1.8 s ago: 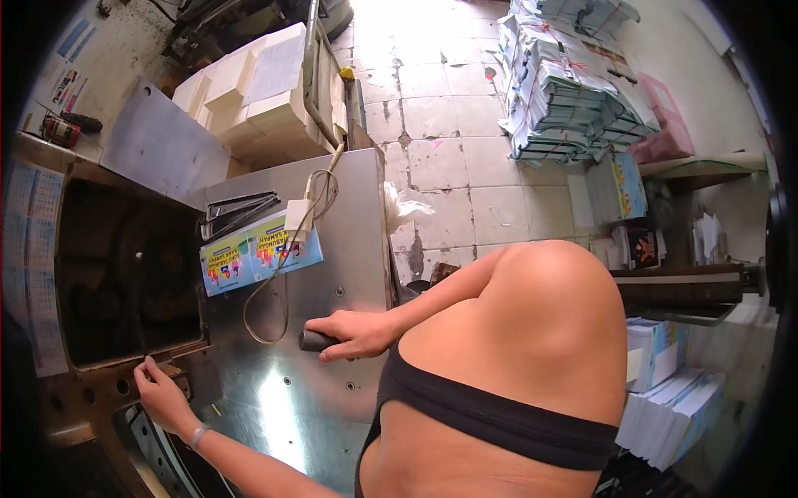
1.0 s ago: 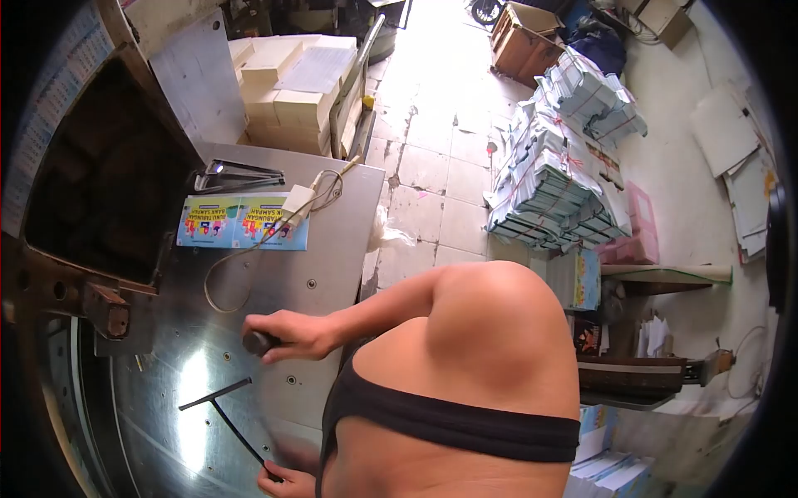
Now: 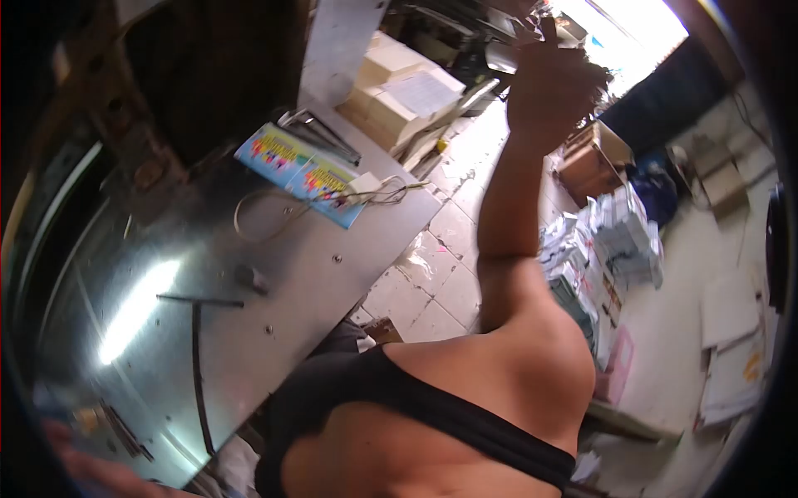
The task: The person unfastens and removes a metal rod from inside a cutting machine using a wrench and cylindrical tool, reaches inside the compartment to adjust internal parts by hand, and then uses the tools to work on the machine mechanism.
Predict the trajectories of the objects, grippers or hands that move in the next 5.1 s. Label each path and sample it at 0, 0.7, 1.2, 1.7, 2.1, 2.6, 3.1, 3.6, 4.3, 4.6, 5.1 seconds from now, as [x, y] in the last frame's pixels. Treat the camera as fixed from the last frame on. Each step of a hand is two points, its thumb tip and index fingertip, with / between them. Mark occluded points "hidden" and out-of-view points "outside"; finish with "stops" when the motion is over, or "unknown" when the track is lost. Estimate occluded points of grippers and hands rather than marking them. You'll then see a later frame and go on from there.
right hand: [537, 60]/[551, 39] [722, 114]/[729, 112] [645, 86]/[654, 83] [619, 76]/[629, 74] [615, 71]/[626, 69] [287, 38]/outside [206, 77]/[207, 71] [197, 78]/[200, 72] [187, 105]/[190, 109] [185, 103]/[189, 113] [212, 120]/[203, 136]

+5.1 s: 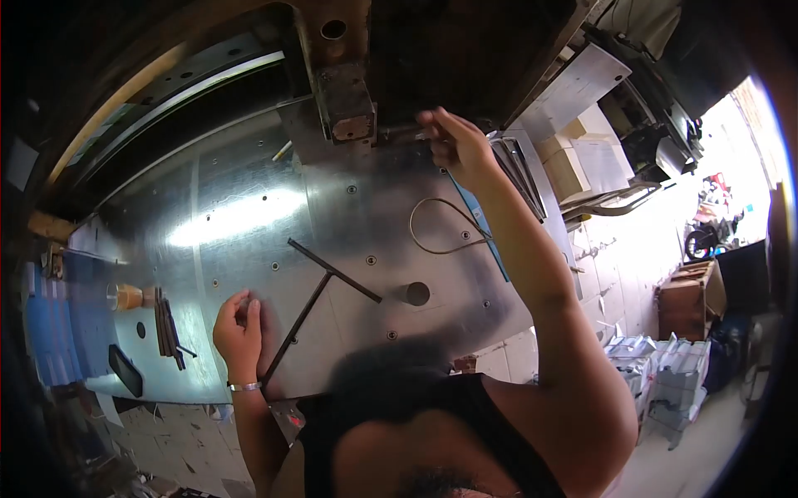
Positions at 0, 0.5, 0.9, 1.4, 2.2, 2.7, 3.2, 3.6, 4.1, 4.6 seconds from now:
black T-handle socket wrench: [299, 320] [292, 315] [272, 257] [358, 52] [355, 55] [343, 51] stops
dark metal cylinder: [411, 294] [409, 289] [409, 289] [412, 291] [413, 292] [419, 266] [461, 46] [508, 73] [458, 53] [457, 60]
left hand: [258, 307]/[247, 298] [300, 322]/[293, 321] [281, 279]/[271, 271] [386, 46]/[371, 49] [369, 45]/[357, 53] [360, 45]/[350, 51] stops
right hand: [442, 109]/[425, 120] [405, 325]/[399, 279] [404, 314]/[408, 286] [405, 315]/[411, 289] [405, 314]/[410, 290] [414, 297]/[424, 273] [449, 59]/[456, 64] [486, 68]/[478, 64] [444, 58]/[442, 77] [447, 68]/[447, 85]

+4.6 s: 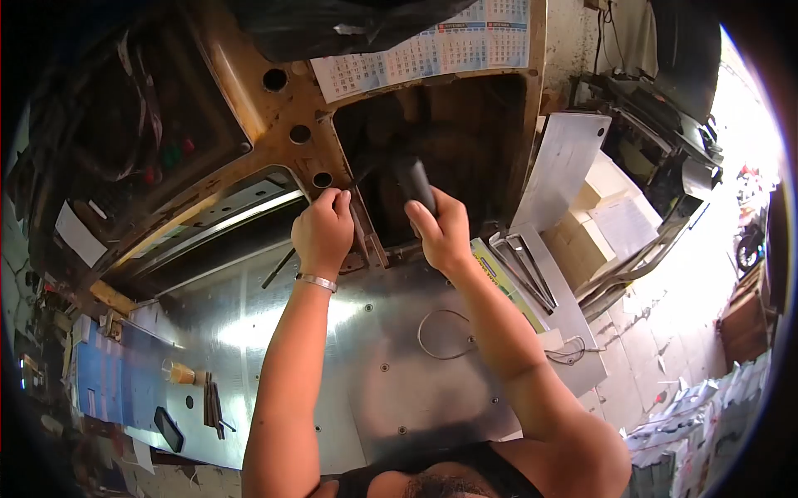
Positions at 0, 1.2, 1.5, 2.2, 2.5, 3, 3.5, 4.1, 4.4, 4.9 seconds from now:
dark metal cylinder: [418, 189] [434, 180] [472, 198] [420, 171] [492, 227] [422, 173] [430, 177] [471, 178] [430, 178] [498, 187]
right hand: [403, 203]/[416, 213] [417, 193]/[420, 203] [463, 212]/[436, 196] [410, 184]/[409, 203] [465, 224]/[437, 205] [414, 187]/[416, 210] [425, 188]/[425, 215] [466, 194]/[440, 206] [430, 185]/[421, 214] [491, 204]/[460, 203]

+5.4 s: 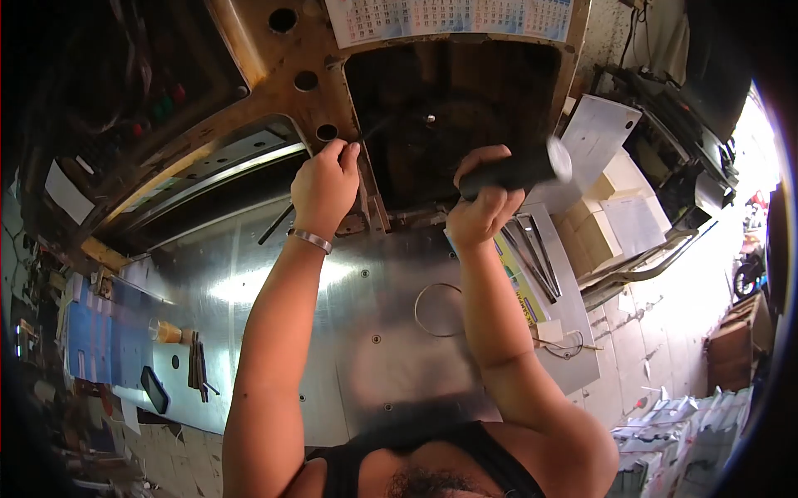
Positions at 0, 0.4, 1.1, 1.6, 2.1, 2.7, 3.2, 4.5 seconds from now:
black T-handle socket wrench: [353, 147] [354, 146] [415, 140] [404, 137] stops
dark metal cylinder: [515, 171] [514, 154] [565, 150] [561, 148] [505, 132] [497, 130] [513, 124] [529, 131]
left hand: [353, 146]/[345, 155] [355, 144]/[345, 156] [420, 137]/[401, 146] [410, 134]/[393, 143] [410, 138]/[394, 145] stops
right hand: [496, 172]/[464, 169] [513, 166]/[471, 171] [567, 163]/[521, 160] [562, 154]/[521, 157] [498, 134]/[480, 160] [477, 139]/[479, 154] [495, 136]/[494, 150] [514, 140]/[500, 164]

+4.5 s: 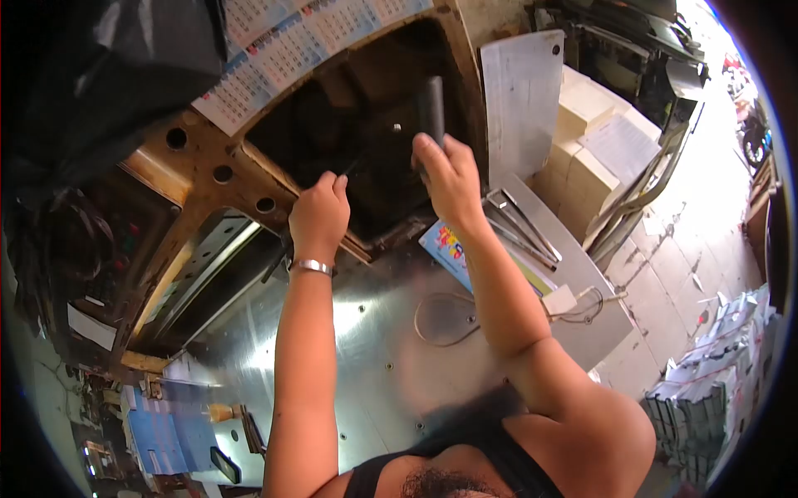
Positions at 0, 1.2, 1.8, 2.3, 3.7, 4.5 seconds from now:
dark metal cylinder: [430, 118] [460, 130] [444, 137] [415, 120] [432, 122] [418, 136]
right hand: [416, 136]/[419, 165] [445, 148]/[430, 174] [428, 154]/[420, 180] [392, 138]/[404, 160] [413, 136]/[409, 157] [410, 147]/[404, 184]

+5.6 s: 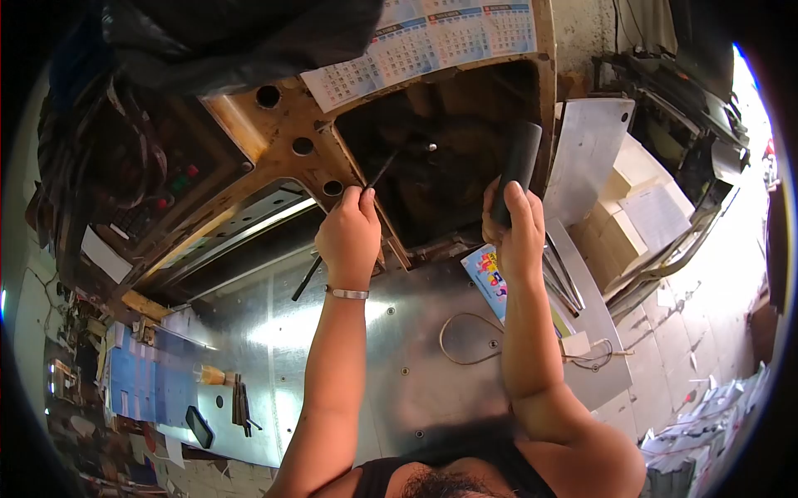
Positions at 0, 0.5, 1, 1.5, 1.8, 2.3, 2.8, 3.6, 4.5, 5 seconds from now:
black T-handle socket wrench: [365, 194] [358, 195] [357, 197] [358, 197] [359, 196] [360, 198] [371, 225] [285, 449] [253, 434] [253, 434]
dark metal cylinder: [516, 172] [494, 175] [443, 144] [442, 156] [472, 159] [447, 160] [566, 357] [421, 416] [274, 344] [267, 350]
left hand: [369, 191]/[361, 198] [365, 191]/[358, 201] [365, 191]/[359, 201] [366, 189]/[360, 203] [368, 188]/[359, 202] [371, 189]/[362, 205] [388, 203]/[377, 208] [312, 439]/[306, 436] [261, 425]/[251, 422] [245, 433]/[241, 432]
right hand: [513, 180]/[488, 205] [482, 187]/[471, 213] [424, 165]/[430, 184] [429, 171]/[437, 195] [453, 172]/[448, 191] [434, 173]/[437, 197] [551, 371]/[537, 364] [413, 430]/[406, 419] [276, 362]/[272, 350] [268, 367]/[269, 355]

